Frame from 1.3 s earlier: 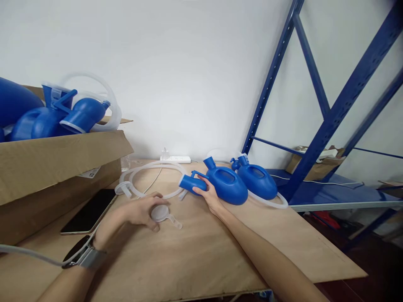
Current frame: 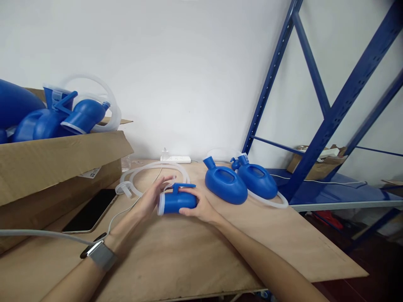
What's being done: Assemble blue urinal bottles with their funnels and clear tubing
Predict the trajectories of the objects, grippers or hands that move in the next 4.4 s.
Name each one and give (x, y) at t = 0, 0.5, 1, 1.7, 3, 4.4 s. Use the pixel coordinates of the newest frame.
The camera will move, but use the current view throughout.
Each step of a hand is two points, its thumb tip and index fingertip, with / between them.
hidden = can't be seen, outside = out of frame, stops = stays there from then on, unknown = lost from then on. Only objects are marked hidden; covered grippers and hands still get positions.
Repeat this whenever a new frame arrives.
blue funnel with handle: (177, 201) (176, 200) (177, 201) (179, 203) (184, 210) (184, 196)
clear round lid: (161, 204) (160, 203) (161, 203) (162, 206) (175, 218) (173, 201)
left hand: (165, 176)/(175, 178) (174, 185)/(175, 185) (174, 184)/(175, 181) (175, 187)/(173, 191) (181, 197)/(181, 199) (173, 184)/(175, 187)
right hand: (178, 211)/(177, 190) (176, 210)/(178, 190) (178, 210)/(180, 190) (179, 213)/(181, 194) (184, 195)/(183, 201) (180, 210)/(183, 184)

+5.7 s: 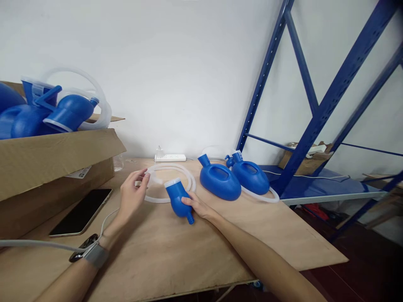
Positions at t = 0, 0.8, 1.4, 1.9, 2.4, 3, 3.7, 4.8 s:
blue funnel with handle: (179, 200) (179, 199) (163, 209) stops
clear round lid: (172, 182) (166, 204) (146, 217) stops
clear tubing with cap: (171, 165) (162, 166) (163, 164) (145, 162) (150, 165) (145, 162) (145, 165) (147, 166)
blue urinal bottle: (220, 181) (220, 181) (208, 185) (196, 187) (197, 187) (198, 185) (197, 187) (197, 189)
left hand: (148, 174)/(148, 170) (158, 192)/(156, 179) (162, 176)/(158, 164) (173, 173)/(172, 158) (176, 177)/(173, 158) (188, 166)/(184, 170) (180, 170)/(181, 172) (178, 169)/(174, 171)
right hand: (179, 199)/(176, 196) (183, 191)/(184, 183) (202, 173)/(202, 169) (189, 177)/(187, 171) (189, 177)/(186, 172) (190, 177)/(187, 171) (183, 169)/(191, 176) (181, 173)/(192, 179)

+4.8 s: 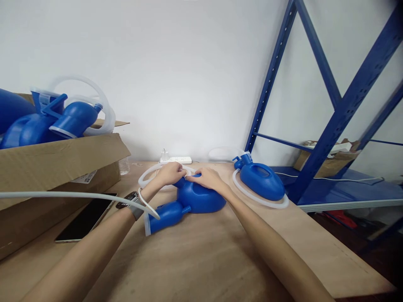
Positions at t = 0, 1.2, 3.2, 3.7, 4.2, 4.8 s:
blue funnel with handle: (166, 216) (166, 216) (165, 217) (161, 191) (164, 191) (165, 194)
clear round lid: (147, 224) (147, 224) (145, 231) (146, 209) hidden hidden
clear tubing with cap: (150, 170) (158, 167) hidden (164, 153) (175, 160) (175, 166)
blue urinal bottle: (201, 195) (210, 184) (222, 185) stops
left hand: (182, 173)/(178, 175) (167, 194)/(167, 190) (164, 230)/(172, 204) (163, 201)/(163, 182) (164, 200)/(167, 176) (163, 203)/(169, 183)
right hand: (185, 177)/(197, 183) (203, 161)/(210, 170) unknown

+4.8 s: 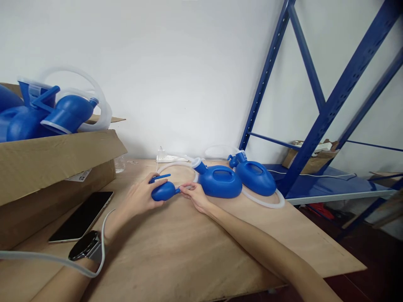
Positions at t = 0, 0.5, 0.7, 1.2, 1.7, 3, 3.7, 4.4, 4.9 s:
blue funnel with handle: (164, 191) (170, 191) (170, 191) (164, 192) (164, 192) (135, 204) (136, 203) (140, 198) (142, 197)
clear round lid: hidden hidden hidden (148, 198) (147, 198) (116, 215) (116, 214) (123, 211) (125, 210)
clear tubing with cap: (174, 164) (174, 164) (174, 164) (174, 165) (172, 164) (179, 183) (179, 182) (177, 175) (178, 173)
left hand: (162, 199)/(168, 180) (168, 200)/(174, 183) (169, 201)/(174, 184) (147, 172)/(161, 179) (156, 174)/(165, 181) (148, 186)/(145, 193) (147, 184)/(145, 192) (149, 179)/(145, 188) (149, 178)/(146, 186)
right hand: (180, 187)/(182, 186) (180, 187)/(182, 186) (181, 186)/(183, 186) (182, 187)/(184, 186) (179, 190)/(179, 188) (193, 173)/(187, 174) (188, 171)/(186, 173) (162, 190)/(161, 194) (165, 186)/(167, 195)

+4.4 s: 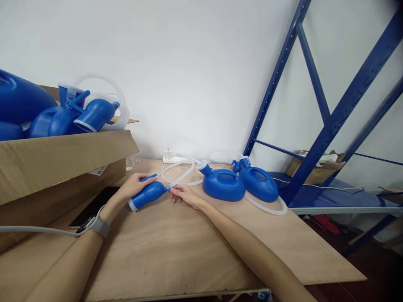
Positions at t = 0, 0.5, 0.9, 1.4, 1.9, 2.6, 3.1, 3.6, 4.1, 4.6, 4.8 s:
blue funnel with handle: (149, 195) (151, 194) (155, 193) (156, 193) (157, 192) (158, 192) (158, 191) (159, 192) stops
clear round lid: (133, 206) (135, 205) (140, 206) (142, 205) (143, 205) (144, 206) (143, 205) (145, 206) stops
right hand: (170, 189)/(168, 193) (172, 185)/(174, 194) (174, 184)/(176, 193) (176, 182)/(174, 191) (175, 182)/(178, 189) (176, 182)/(177, 190) (177, 182)/(176, 187) (177, 181)/(178, 189) (180, 179)/(180, 188) stops

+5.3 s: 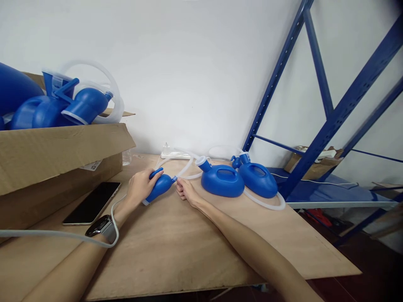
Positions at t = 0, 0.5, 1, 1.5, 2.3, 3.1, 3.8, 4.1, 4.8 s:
blue funnel with handle: (160, 186) (163, 185) (166, 185) (172, 186) (165, 185) (163, 185) (171, 197) stops
clear round lid: (145, 202) hidden hidden hidden hidden hidden (171, 215) stops
clear tubing with cap: (186, 168) (187, 168) (189, 171) (189, 170) (190, 168) (190, 168) (179, 149) (173, 151) (169, 152)
left hand: (161, 171)/(156, 178) (164, 175)/(156, 179) (167, 178)/(159, 181) (169, 184)/(168, 187) (165, 177)/(158, 179) (161, 175)/(156, 174) (171, 174)/(169, 175) (169, 174)/(164, 182) (168, 174)/(166, 183)

